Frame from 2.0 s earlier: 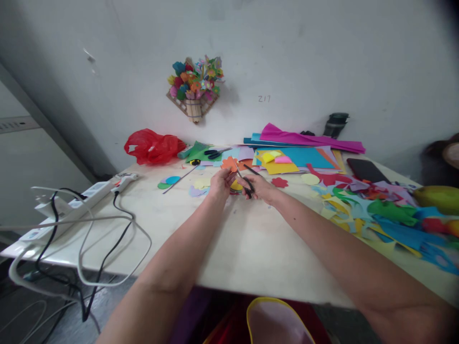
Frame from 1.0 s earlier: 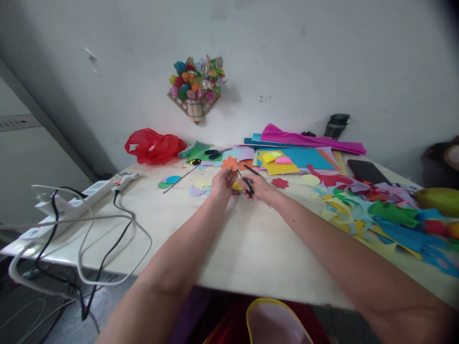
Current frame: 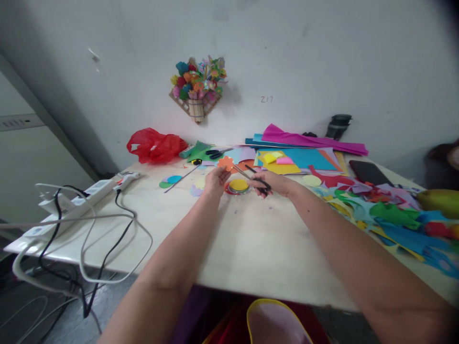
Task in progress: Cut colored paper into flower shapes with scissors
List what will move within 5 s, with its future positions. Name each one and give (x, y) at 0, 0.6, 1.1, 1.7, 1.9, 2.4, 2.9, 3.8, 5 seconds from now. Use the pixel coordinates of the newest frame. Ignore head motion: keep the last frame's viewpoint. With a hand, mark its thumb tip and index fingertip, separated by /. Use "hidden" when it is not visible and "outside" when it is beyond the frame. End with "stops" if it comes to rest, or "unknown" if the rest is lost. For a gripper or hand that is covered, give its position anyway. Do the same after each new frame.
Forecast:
orange paper flower: (226, 164) (234, 171) (237, 172) (238, 174) (238, 174) (239, 174) (239, 174) (238, 173) (229, 166)
left hand: (224, 168)/(223, 166) (230, 174)/(229, 172) (233, 175)/(233, 172) (235, 176)/(234, 173) (234, 176)/(234, 172) (235, 176)/(234, 173) (235, 176)/(235, 173) (234, 175)/(232, 173) (228, 169)/(224, 170)
right hand: (244, 183)/(252, 187) (251, 195)/(255, 195) (250, 196)/(255, 195) (251, 196)/(255, 195) (251, 197)/(255, 194) (250, 196)/(255, 194) (251, 196)/(256, 194) (248, 197)/(253, 194) (253, 185)/(263, 187)

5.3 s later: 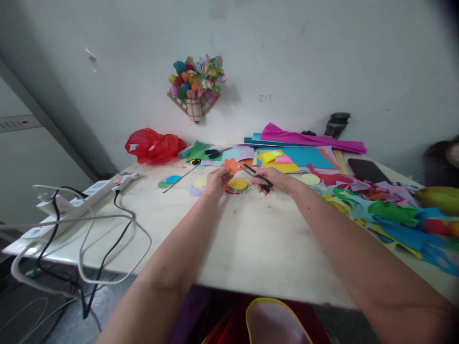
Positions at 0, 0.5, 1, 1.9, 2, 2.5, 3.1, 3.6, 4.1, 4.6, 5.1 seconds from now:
black-handled scissors: (255, 178) (251, 177) (251, 177) (250, 177) (250, 177) (250, 176) (249, 177) (253, 179) (260, 184) (262, 187) (259, 190)
orange paper flower: (230, 166) (233, 167) (233, 166) (234, 167) (234, 167) (233, 167) (232, 166) (229, 167) (232, 174) (234, 177) (238, 181)
left hand: (230, 168)/(224, 171) (233, 168)/(228, 171) (233, 169)/(230, 170) (232, 170)/(232, 169) (232, 171)/(231, 170) (232, 170)/(229, 169) (231, 170)/(229, 169) (229, 169)/(223, 172) (230, 175)/(227, 174) (230, 180)/(226, 179) (234, 182)/(227, 182)
right hand: (246, 181)/(256, 184) (241, 180)/(251, 184) (242, 179)/(251, 185) (242, 178)/(250, 184) (241, 179)/(250, 184) (242, 180)/(250, 184) (241, 181)/(248, 183) (244, 183)/(253, 187) (255, 191)/(262, 191) (260, 199)/(263, 196) (256, 201)/(260, 197)

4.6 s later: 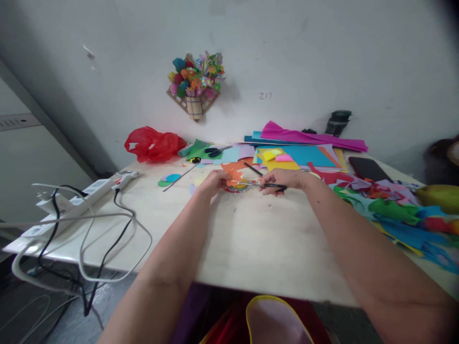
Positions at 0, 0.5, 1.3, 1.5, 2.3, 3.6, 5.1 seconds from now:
black-handled scissors: (263, 185) (259, 188) (259, 188) (259, 187) (257, 186) (262, 180) (256, 177)
right hand: (260, 197)/(263, 194) (256, 199)/(260, 195) (255, 199)/(259, 196) (254, 199)/(259, 195) (251, 199)/(257, 194) (254, 188)/(264, 188) (246, 182)/(257, 185)

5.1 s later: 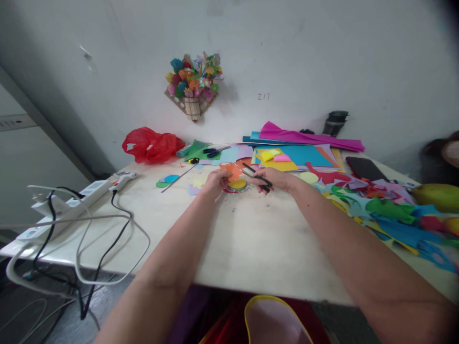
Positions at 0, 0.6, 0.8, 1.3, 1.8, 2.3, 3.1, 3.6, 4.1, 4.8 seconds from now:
black-handled scissors: (255, 178) (254, 178) (254, 178) (254, 178) (253, 178) (253, 176) (255, 178) (261, 182) (260, 186) (259, 186)
left hand: (231, 174)/(230, 171) (232, 174)/(230, 171) (232, 174)/(229, 172) (231, 174)/(229, 171) (230, 173)/(229, 171) (229, 171)/(226, 169) (225, 168)/(221, 170) (230, 173)/(223, 175) (234, 178)/(226, 180) (234, 180)/(228, 181)
right hand: (244, 183)/(255, 186) (245, 183)/(255, 186) (245, 182)/(254, 185) (245, 183)/(255, 185) (244, 184)/(254, 185) (243, 183)/(252, 184) (247, 183)/(258, 185) (256, 193)/(263, 190) (256, 197)/(262, 193) (255, 197)/(259, 193)

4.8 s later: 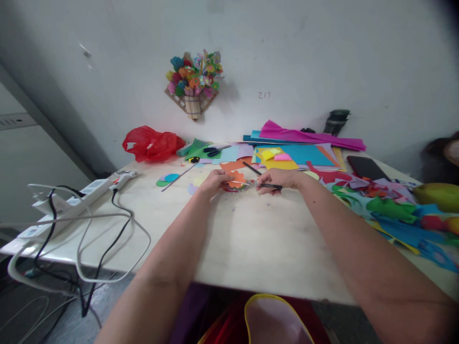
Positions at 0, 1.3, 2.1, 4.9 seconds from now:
orange paper flower: (235, 177) (228, 166) (237, 168) (252, 173)
left hand: (235, 179)/(229, 180) (225, 166)/(220, 169) (238, 166)/(232, 171) (256, 183)/(241, 179)
right hand: (256, 196)/(259, 192) (254, 192)/(261, 190) (257, 188)/(258, 185) (249, 166)/(250, 169)

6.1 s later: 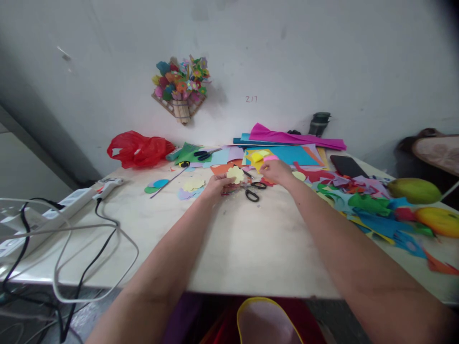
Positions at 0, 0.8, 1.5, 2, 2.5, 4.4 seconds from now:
black-handled scissors: (249, 190) (251, 183) (244, 165) (239, 169) (240, 168) (246, 180)
pale yellow paper flower: (235, 174) (228, 171) (236, 177) (234, 180) (234, 179) (227, 179)
right hand: (261, 170)/(260, 171) (254, 186)/(251, 182) (238, 173)/(243, 165) (237, 178)/(238, 169) (238, 178)/(240, 169) (241, 184)/(245, 187)

